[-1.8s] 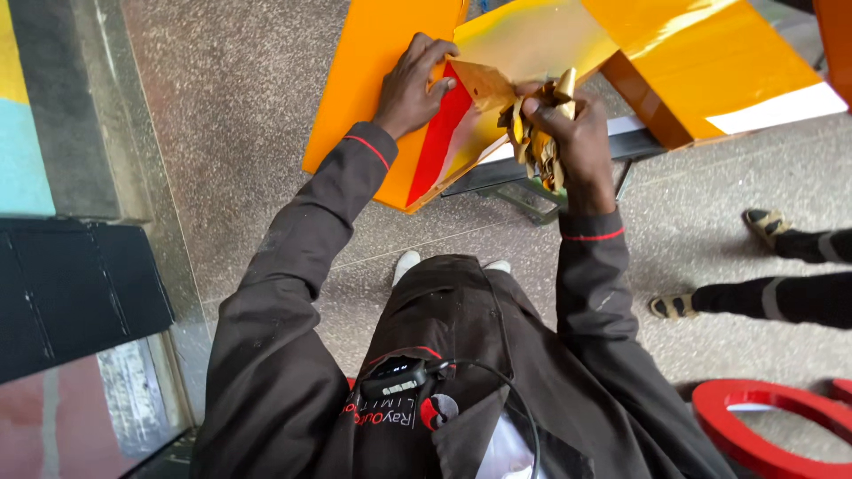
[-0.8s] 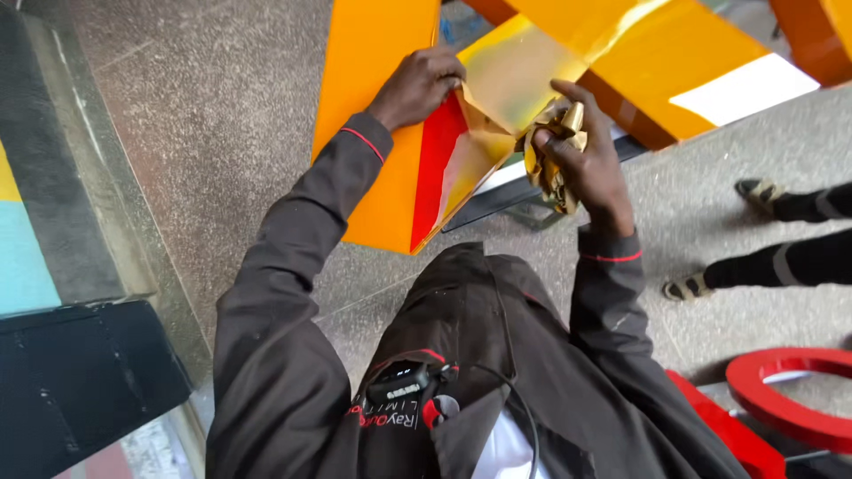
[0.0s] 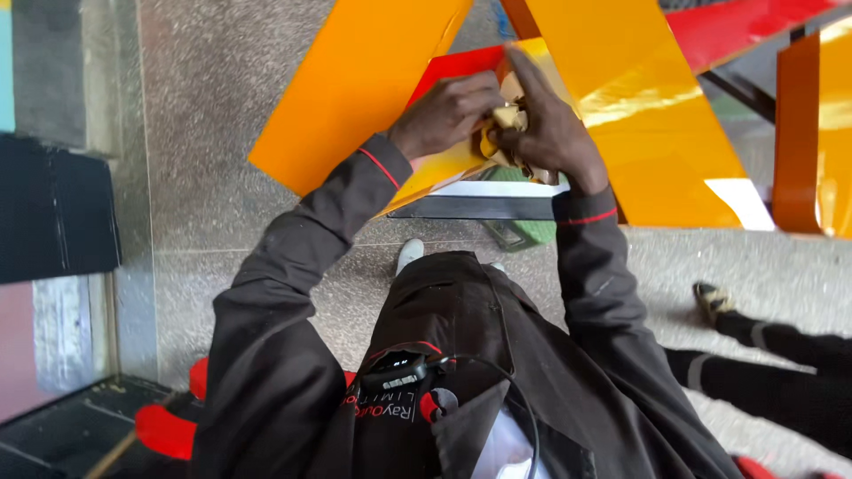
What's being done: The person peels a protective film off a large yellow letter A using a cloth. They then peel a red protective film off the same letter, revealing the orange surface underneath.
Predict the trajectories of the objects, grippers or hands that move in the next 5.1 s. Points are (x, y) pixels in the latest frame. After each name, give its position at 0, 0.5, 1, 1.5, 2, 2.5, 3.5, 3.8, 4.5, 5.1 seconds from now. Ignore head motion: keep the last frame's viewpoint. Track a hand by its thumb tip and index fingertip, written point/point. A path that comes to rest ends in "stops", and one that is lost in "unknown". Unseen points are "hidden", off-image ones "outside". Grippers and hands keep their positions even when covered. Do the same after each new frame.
crumpled wad of brown protective film: (509, 133) (517, 133) (521, 138) (549, 159) (581, 179) (620, 194) (548, 81) (525, 94) stops
left hand: (495, 118)/(510, 110) (508, 85)/(514, 74) (505, 73)/(503, 77) (491, 66)/(504, 72) (480, 70)/(498, 68) (516, 82)/(536, 64) (428, 135)/(432, 136) (422, 150)/(435, 151) (437, 146)/(431, 126) (432, 144)/(434, 137)
right hand: (500, 141)/(507, 56) (514, 134)/(514, 115) (528, 141)/(525, 125) (547, 143)/(549, 142) (577, 163)/(579, 158) (633, 201)/(623, 181) (548, 46)/(545, 47) (521, 61)/(535, 73) stops

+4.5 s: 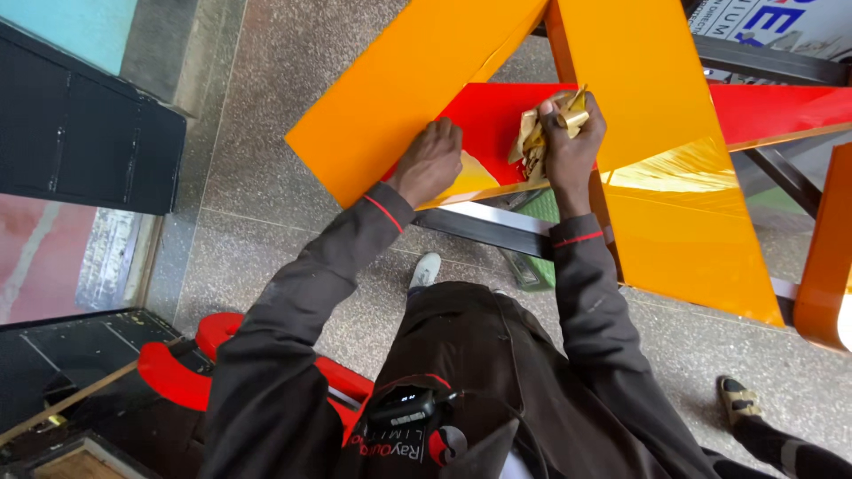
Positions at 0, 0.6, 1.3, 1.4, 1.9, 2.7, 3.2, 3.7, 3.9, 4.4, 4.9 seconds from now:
left hand: (457, 166)/(456, 147) (453, 163)/(457, 158) (445, 154)/(450, 150) (455, 157)/(460, 152) (465, 194)/(466, 163) (477, 195)/(458, 141) (471, 190)/(464, 185) (459, 155)/(480, 124) (458, 151)/(485, 131) (446, 167)/(453, 127) (450, 167)/(457, 139)

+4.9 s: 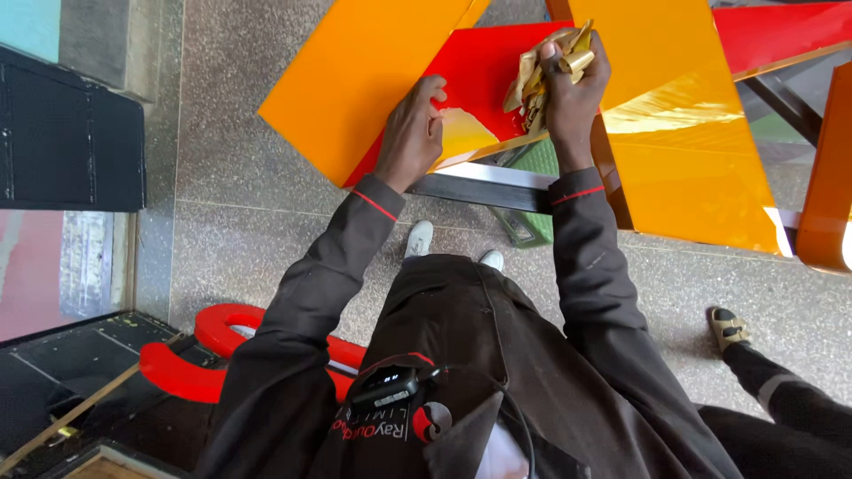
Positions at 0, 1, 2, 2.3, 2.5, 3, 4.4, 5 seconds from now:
small yellow-tan strip of protective film: (463, 133) (463, 133) (463, 133) (463, 133) (463, 133) (468, 140) (444, 85) (429, 90)
left hand: (441, 128)/(446, 95) (447, 125)/(454, 96) (448, 110)/(470, 107) (454, 130)/(464, 105) (452, 121)/(452, 122) (448, 126)/(456, 129) (445, 124)/(447, 119) (432, 120)/(435, 128)
right hand: (547, 46)/(552, 49) (549, 47)/(552, 50) (547, 48)/(553, 55) (549, 45)/(555, 55) (547, 46)/(554, 54) (547, 44)/(552, 46) (543, 59)/(562, 35) (543, 51)/(563, 32)

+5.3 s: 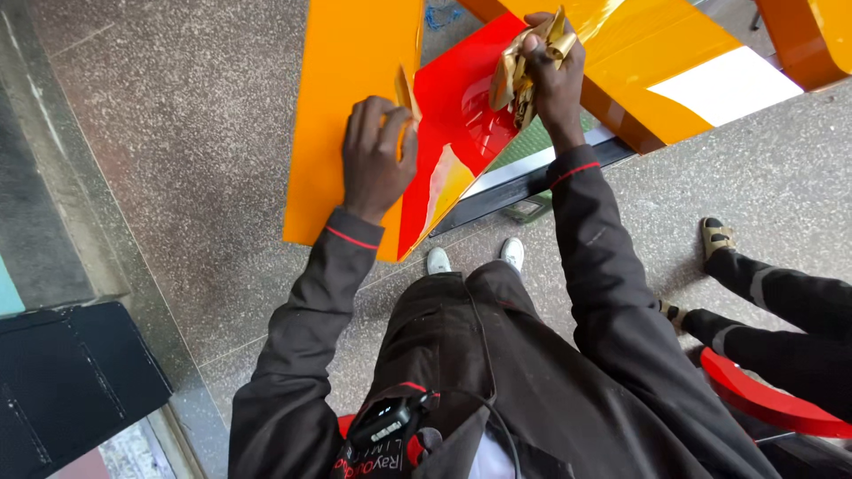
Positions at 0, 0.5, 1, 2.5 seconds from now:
crumpled wad of brown protective film: (527, 69) (525, 70) (526, 71) (517, 197)
small yellow-tan strip of protective film: (407, 96) (449, 110) (444, 139) (431, 209)
left hand: (414, 132)/(413, 125) (443, 152)/(451, 129) (445, 176)/(445, 176) (436, 209)/(439, 196)
right hand: (528, 42)/(524, 20) (527, 43)/(522, 22) (531, 43)/(525, 21) (492, 201)/(495, 172)

